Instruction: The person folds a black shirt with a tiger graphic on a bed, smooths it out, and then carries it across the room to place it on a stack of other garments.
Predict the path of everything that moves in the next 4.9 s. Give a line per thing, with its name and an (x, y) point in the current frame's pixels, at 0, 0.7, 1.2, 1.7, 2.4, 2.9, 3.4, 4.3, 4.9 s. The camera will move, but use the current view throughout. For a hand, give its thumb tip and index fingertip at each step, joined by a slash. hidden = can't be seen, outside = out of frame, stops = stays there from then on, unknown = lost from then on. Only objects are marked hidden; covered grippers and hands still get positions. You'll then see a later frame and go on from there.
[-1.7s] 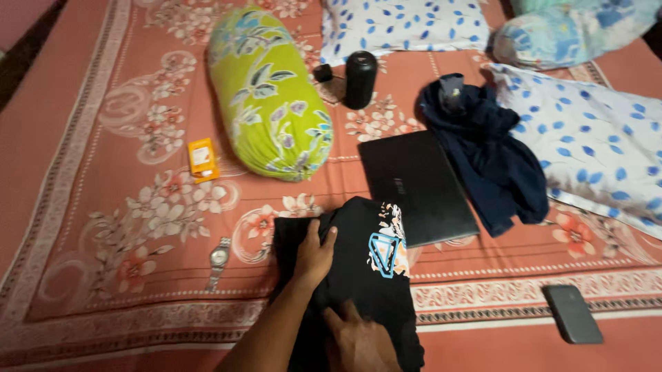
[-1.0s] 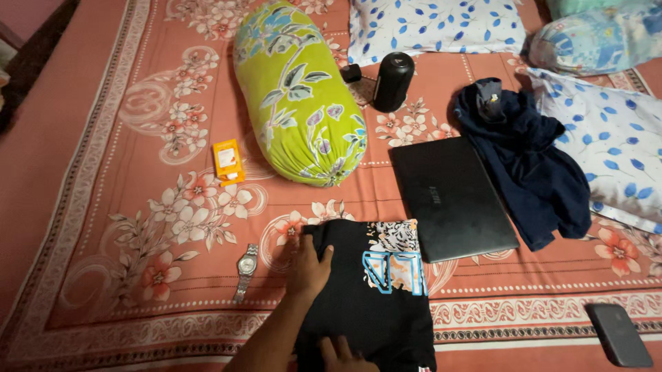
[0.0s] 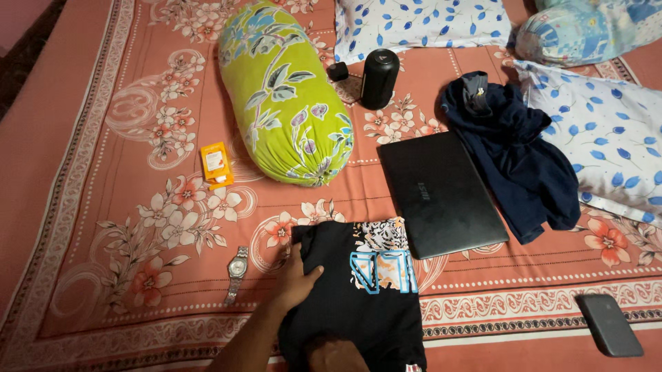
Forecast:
left hand: (321, 268)/(299, 244) (335, 309)/(322, 281) (323, 338)/(311, 314) (317, 293)/(287, 268) (311, 252)/(288, 232) (305, 246)/(289, 239) (323, 230)/(298, 227) (325, 244)/(316, 234) (326, 248)/(324, 231)
right hand: (319, 358)/(321, 351) (352, 366)/(351, 357) outside/(361, 361) (376, 322)/(372, 301) (386, 256)/(403, 252) (389, 240)/(405, 238) (392, 237)/(409, 237) (396, 234)/(412, 229) (387, 245)/(389, 233)

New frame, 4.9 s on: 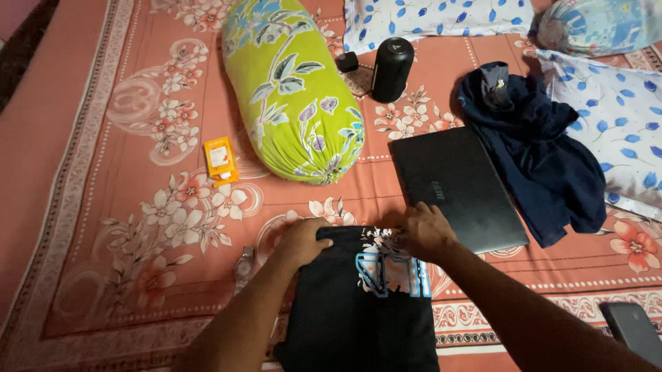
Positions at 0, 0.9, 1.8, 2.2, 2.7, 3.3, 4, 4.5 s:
black shirt with tiger graphic: (362, 300) (358, 366) outside outside (386, 349) (391, 319) (392, 309) (383, 314)
left hand: (332, 245)/(329, 228) outside/(320, 365) (338, 347)/(331, 319) outside/(323, 348) (357, 343)/(354, 318) (350, 304)/(328, 272) (349, 298)/(321, 281) (347, 343)/(324, 314)
right hand: (395, 242)/(396, 230) outside/(398, 353) (352, 347)/(349, 309) outside/(347, 331) (422, 311)/(392, 285) (436, 294)/(433, 262) (427, 271)/(450, 241) (431, 303)/(446, 298)

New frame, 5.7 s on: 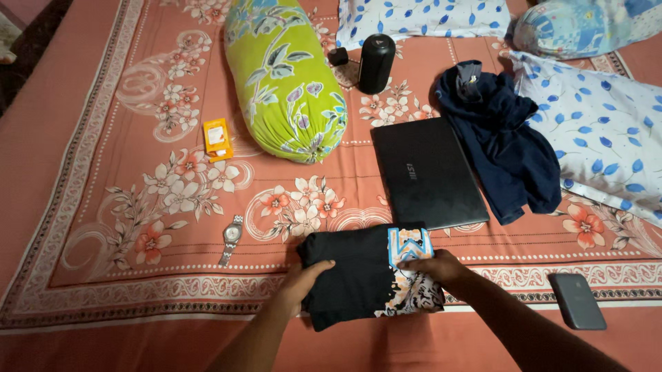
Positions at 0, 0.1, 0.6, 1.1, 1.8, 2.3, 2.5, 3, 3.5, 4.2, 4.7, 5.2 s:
black shirt with tiger graphic: (370, 275) (381, 268) (443, 231) (458, 211) (480, 238) (579, 297) (639, 322) outside outside outside outside outside
left hand: (331, 264)/(326, 253) (344, 258)/(340, 251) (400, 221)/(391, 220) (416, 188)/(402, 189) (437, 199)/(420, 201) (542, 247)/(507, 241) (599, 265)/(566, 256) outside outside outside outside outside
right hand: (404, 268)/(405, 273) (417, 259)/(415, 262) (483, 217)/(476, 218) (506, 203)/(501, 205) (541, 249)/(530, 250) (654, 323)/(633, 317) outside outside outside outside outside outside

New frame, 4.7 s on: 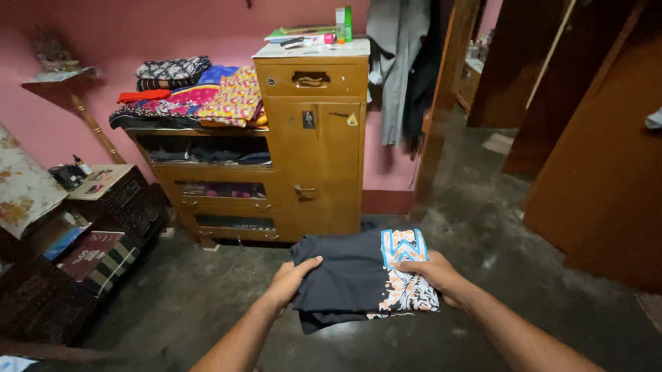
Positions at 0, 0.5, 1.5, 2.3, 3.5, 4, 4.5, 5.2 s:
black shirt with tiger graphic: (364, 277) (371, 225) (277, 136) (249, 107) (179, 55) (184, 38) (202, 36) (218, 50)
left hand: (318, 257)/(321, 263) (332, 213)/(332, 222) (245, 130)/(251, 141) (219, 102)/(223, 116) (149, 42)/(155, 58) (158, 24)/(166, 36) (181, 21)/(188, 34) (199, 40)/(205, 53)
right hand: (400, 265)/(395, 264) (400, 213)/(397, 213) (298, 124)/(296, 128) (266, 94)/(264, 98) (196, 47)/(196, 49) (199, 31)/(202, 36) (214, 29)/(221, 32) (228, 43)/(237, 46)

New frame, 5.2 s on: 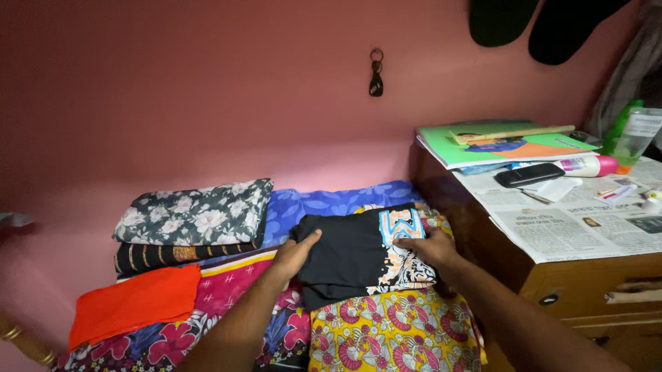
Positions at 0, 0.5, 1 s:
left hand: (317, 232)/(310, 243) (320, 239)/(316, 247) (330, 252)/(300, 229)
right hand: (399, 246)/(408, 244) (398, 242)/(411, 236) (405, 254)/(424, 212)

